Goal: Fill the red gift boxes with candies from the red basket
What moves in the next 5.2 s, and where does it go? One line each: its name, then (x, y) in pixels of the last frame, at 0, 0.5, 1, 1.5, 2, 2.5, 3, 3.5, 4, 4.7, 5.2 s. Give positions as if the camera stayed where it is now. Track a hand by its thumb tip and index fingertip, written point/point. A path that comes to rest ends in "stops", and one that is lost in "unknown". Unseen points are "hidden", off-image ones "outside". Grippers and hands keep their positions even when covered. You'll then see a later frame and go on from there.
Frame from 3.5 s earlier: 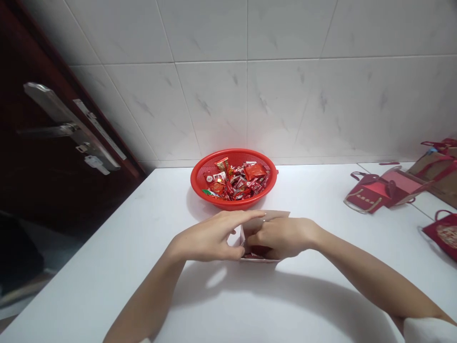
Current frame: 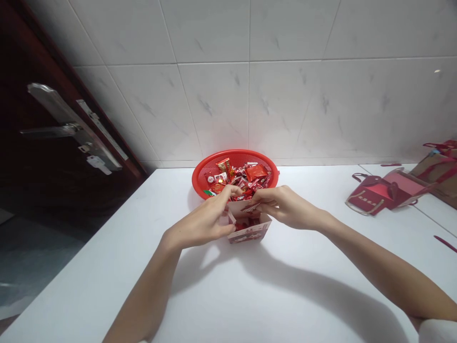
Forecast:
red and cream gift box with cartoon couple: (248, 225) (248, 223) (248, 223) (249, 223) (249, 222) (250, 221) (250, 220) (250, 220) (250, 220) (248, 226) (264, 226)
dark red snack packet with white lettering: (248, 212) (241, 218) (241, 219) (242, 217) hidden hidden hidden hidden hidden hidden hidden
left hand: (236, 224)/(247, 197) (243, 223)/(251, 215) (238, 223)/(243, 223) (236, 221)/(245, 219) (236, 218)/(250, 209) (242, 214)/(246, 217) (238, 209)/(246, 184) (231, 204)/(235, 207) (239, 205)/(236, 210) (243, 216)/(226, 228) (249, 208)/(244, 217)
right hand: (260, 207)/(255, 213) (248, 215)/(243, 218) (244, 212)/(244, 215) (245, 214)/(243, 214) (244, 211)/(236, 214) (248, 215)/(248, 221) (264, 207)/(265, 182) (268, 206)/(260, 204) (265, 205)/(260, 207) (259, 215)/(259, 220) (272, 206)/(269, 213)

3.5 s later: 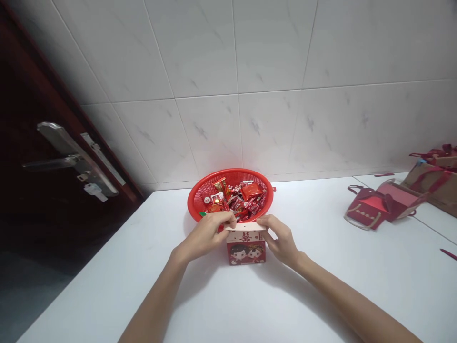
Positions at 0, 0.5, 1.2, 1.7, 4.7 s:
red and cream gift box with cartoon couple: (246, 244) (247, 244) (246, 249) (262, 250) hidden
left hand: (227, 228)/(231, 231) (235, 229)/(232, 235) (239, 241)/(222, 255) (245, 232)/(241, 241) unknown
right hand: (264, 227)/(256, 226) (261, 227)/(257, 229) (256, 238)/(256, 244) (268, 228)/(266, 235) unknown

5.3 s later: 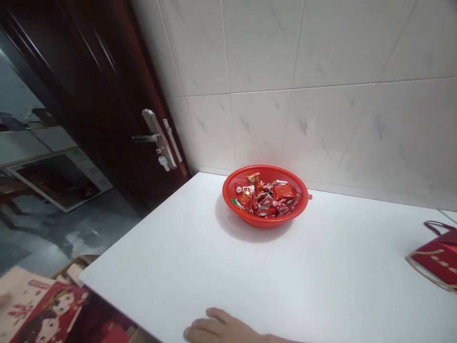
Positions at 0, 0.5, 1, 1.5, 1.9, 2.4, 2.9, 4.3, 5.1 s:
red and cream gift box with cartoon couple: hidden (209, 230) (253, 248) (236, 258) (238, 246) (242, 244) stops

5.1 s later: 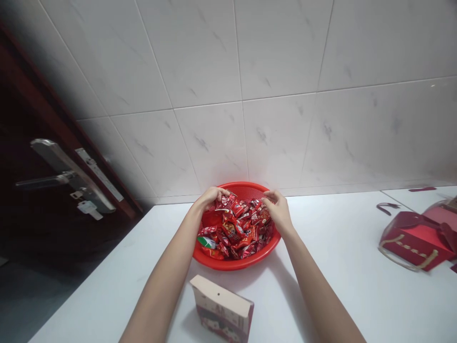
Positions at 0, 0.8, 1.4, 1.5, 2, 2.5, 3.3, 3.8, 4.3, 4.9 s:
bunch of red wrapped candies: hidden hidden hidden hidden (239, 195) (258, 201) (267, 198) stops
left hand: (222, 199)/(230, 197) (224, 206)/(229, 208) (240, 216)/(240, 215) (239, 212)/(237, 211) (238, 191)/(241, 196) (240, 205)/(248, 199) (234, 192)/(234, 191) (234, 203)/(234, 211) unknown
right hand: (262, 197)/(263, 194) (262, 197)/(263, 195) (262, 198)/(263, 195) (262, 198)/(263, 195) (260, 198)/(260, 194) (253, 201)/(255, 199) (262, 195)/(264, 196) stops

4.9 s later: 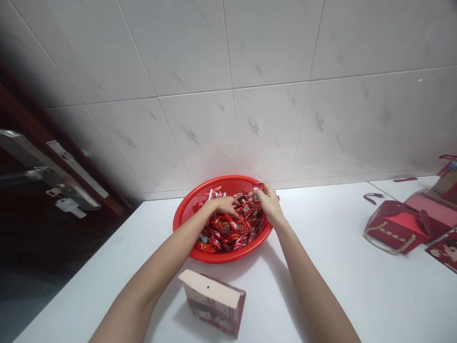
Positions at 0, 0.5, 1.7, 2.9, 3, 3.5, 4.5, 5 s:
bunch of red wrapped candies: (258, 191) (258, 190) (259, 191) (246, 188) (246, 189) (250, 191) (256, 189) (255, 191)
left hand: (235, 219)/(241, 210) (242, 216)/(247, 210) (257, 215)/(261, 208) (239, 198)/(232, 195) (243, 202)/(234, 198) (253, 204)/(239, 202) (246, 220)/(245, 214) (245, 190)/(239, 193)
right hand: (255, 190)/(256, 189) (254, 191)/(255, 189) (257, 187)/(259, 187) (251, 187)/(249, 183) (250, 188)/(247, 183) (249, 188)/(246, 191) (254, 180)/(254, 188) (253, 180)/(254, 185)

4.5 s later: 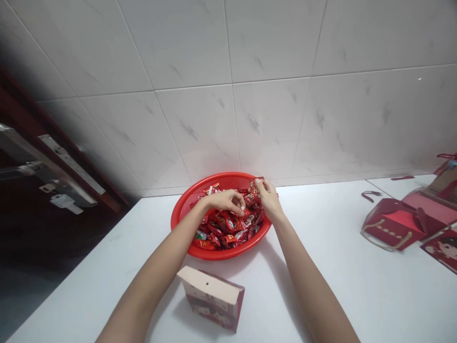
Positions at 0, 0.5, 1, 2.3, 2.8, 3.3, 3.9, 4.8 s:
left hand: (245, 217)/(244, 211) (244, 187)/(238, 190) (236, 182)/(238, 178) (234, 218)/(244, 205) (228, 219)/(234, 215) unknown
right hand: (254, 178)/(254, 186) (253, 177)/(254, 182) (250, 184)/(254, 180) (257, 183)/(262, 182) stops

